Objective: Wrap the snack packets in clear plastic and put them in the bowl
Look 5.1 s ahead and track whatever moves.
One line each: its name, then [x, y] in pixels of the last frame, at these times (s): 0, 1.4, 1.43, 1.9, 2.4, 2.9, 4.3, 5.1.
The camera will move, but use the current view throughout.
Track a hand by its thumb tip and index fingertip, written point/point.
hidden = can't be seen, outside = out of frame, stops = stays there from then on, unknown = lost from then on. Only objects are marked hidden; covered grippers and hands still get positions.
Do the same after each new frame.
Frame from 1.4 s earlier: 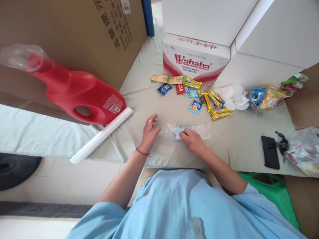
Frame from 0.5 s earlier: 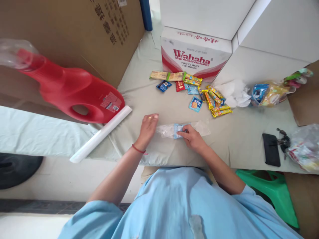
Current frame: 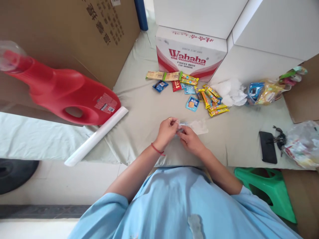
light blue snack packet: [181, 127] [174, 127] [174, 128] [185, 132] [240, 119] hidden [236, 116] [236, 116]
clear plastic wrap sheet: [190, 127] [175, 126] [174, 127] [184, 130] [240, 119] hidden [237, 116] [237, 116]
clear plastic wrap sheet: hidden hidden hidden hidden hidden [235, 98] [177, 135] [168, 139]
left hand: [177, 124]/[179, 124] [167, 147]/[172, 145] [165, 147]/[170, 145] [177, 136]/[176, 131] [174, 138]/[172, 140] [169, 142]/[170, 142] [166, 126]/[166, 129] [161, 127]/[158, 128]
right hand: [180, 138]/[173, 136] [169, 134]/[170, 127] [169, 136]/[170, 127] [190, 130]/[187, 126] [245, 114]/[243, 113] [234, 105]/[230, 100] [194, 136]/[197, 134] [180, 146]/[181, 146]

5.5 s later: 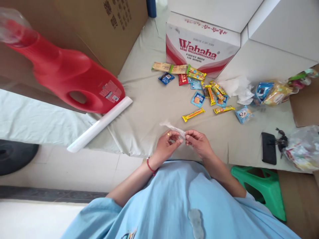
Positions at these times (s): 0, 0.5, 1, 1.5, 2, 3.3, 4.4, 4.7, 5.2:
clear plastic wrap sheet: [174, 129] [180, 130] [180, 132] [180, 131] [178, 130] [178, 132] [169, 132] [168, 131] [170, 134]
left hand: [181, 139]/[178, 138] [179, 139]/[178, 141] [175, 141]/[175, 143] [175, 135]/[170, 128] [170, 128]/[166, 132] [160, 130]/[160, 133] [140, 132]/[132, 132] [177, 138]/[172, 139] [179, 132]/[179, 138]
right hand: [185, 136]/[184, 135] [187, 136]/[187, 134] [189, 131]/[188, 126] [184, 132]/[183, 132] [187, 135]/[187, 135] [194, 137]/[193, 139] [195, 129]/[195, 130] [193, 139]/[188, 136] [193, 135]/[189, 136]

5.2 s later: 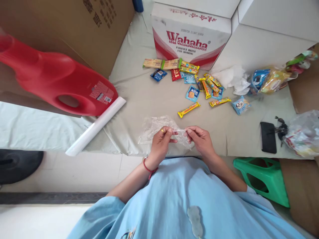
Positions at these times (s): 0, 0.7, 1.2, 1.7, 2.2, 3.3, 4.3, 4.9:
clear plastic wrap sheet: [164, 130] [157, 129] [156, 129] [160, 130] [167, 129] [172, 136] [169, 134] [177, 135]
left hand: [173, 128]/[173, 134] [174, 131]/[175, 136] [178, 136]/[178, 134] [169, 137]/[172, 130] [158, 140]/[160, 142] [154, 121]/[155, 131] [149, 128]/[150, 126] [163, 128]/[167, 122]
right hand: [187, 130]/[184, 131] [185, 135]/[182, 134] [185, 137]/[180, 136] [183, 124]/[183, 126] [186, 134]/[186, 123] [187, 125]/[188, 127] [187, 115]/[187, 119] [190, 119]/[189, 122]

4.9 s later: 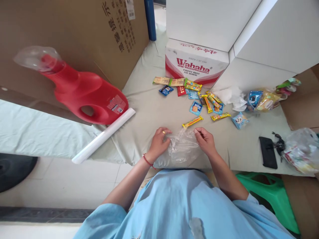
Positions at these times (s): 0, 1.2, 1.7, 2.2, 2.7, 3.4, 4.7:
clear plastic wrap sheet: [182, 146] [168, 137] [171, 121] [168, 126] [168, 126] [168, 125] [173, 131]
yellow snack bar: [192, 122] [192, 122] [192, 122] [192, 122] [192, 122] [192, 122] [207, 141]
left hand: [168, 139]/[173, 133] [143, 124]/[144, 129] [149, 130]/[153, 136] [143, 117]/[151, 121] [158, 129]/[158, 131] [146, 131]/[143, 125] [163, 130]/[164, 120]
right hand: [195, 131]/[193, 134] [184, 116]/[183, 118] [174, 100]/[174, 102] [179, 111]/[180, 113] [188, 117]/[189, 119] [189, 116]/[190, 111] [194, 139]/[197, 141]

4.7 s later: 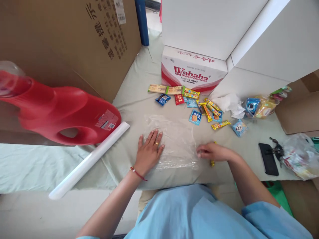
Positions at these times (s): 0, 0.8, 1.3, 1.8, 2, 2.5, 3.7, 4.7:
green-edged cracker packet: [174, 90] [182, 90] [160, 88] [161, 95] [162, 95] [167, 139] [167, 140] [165, 143]
green-edged cracker packet: [157, 88] [157, 88] [157, 88] [156, 91] [157, 90] [166, 134] [167, 134] [165, 136]
left hand: [163, 145]/[163, 133] [162, 146]/[163, 133] [162, 146]/[163, 134] [160, 145]/[162, 135] [161, 145]/[162, 135] [161, 146]/[162, 135] [160, 146]/[159, 132] [153, 146]/[157, 135]
right hand: [197, 153]/[200, 154] [187, 90]/[194, 91] [165, 85]/[165, 86] [155, 95]/[156, 89] [156, 94]/[159, 88] [173, 141]/[169, 136] [171, 144]/[165, 133] [168, 147]/[164, 136]

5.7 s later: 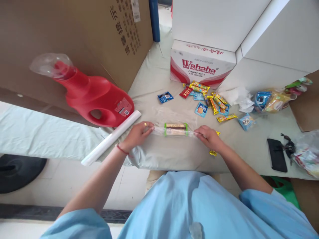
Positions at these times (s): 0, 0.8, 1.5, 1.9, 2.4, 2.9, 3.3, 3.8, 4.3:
clear plastic wrap sheet: [174, 129] [175, 125] [167, 124] [172, 126] [173, 127] [175, 128] [183, 126] [181, 128] [166, 123]
green-edged cracker packet: [175, 132] [177, 130] [174, 128] [171, 129] [171, 130] [171, 131] [178, 128] [176, 130] [166, 125]
green-edged cracker packet: [175, 125] [178, 125] [172, 123] [171, 123] [171, 124] [171, 125] [178, 124] [176, 124] [167, 121]
left hand: [153, 128]/[154, 129] [171, 130]/[175, 126] [170, 130]/[174, 129] [148, 122]/[145, 113] [153, 123]/[154, 123] [157, 127]/[155, 126] [175, 130]/[177, 123] [175, 137]/[181, 126] [169, 140]/[174, 138]
right hand: [195, 133]/[193, 134] [178, 113]/[180, 105] [175, 126]/[170, 124] [176, 132]/[167, 130] [176, 133]/[168, 132] [174, 135]/[166, 134] [184, 139]/[175, 139] [193, 127]/[193, 127] [168, 125]/[168, 123]

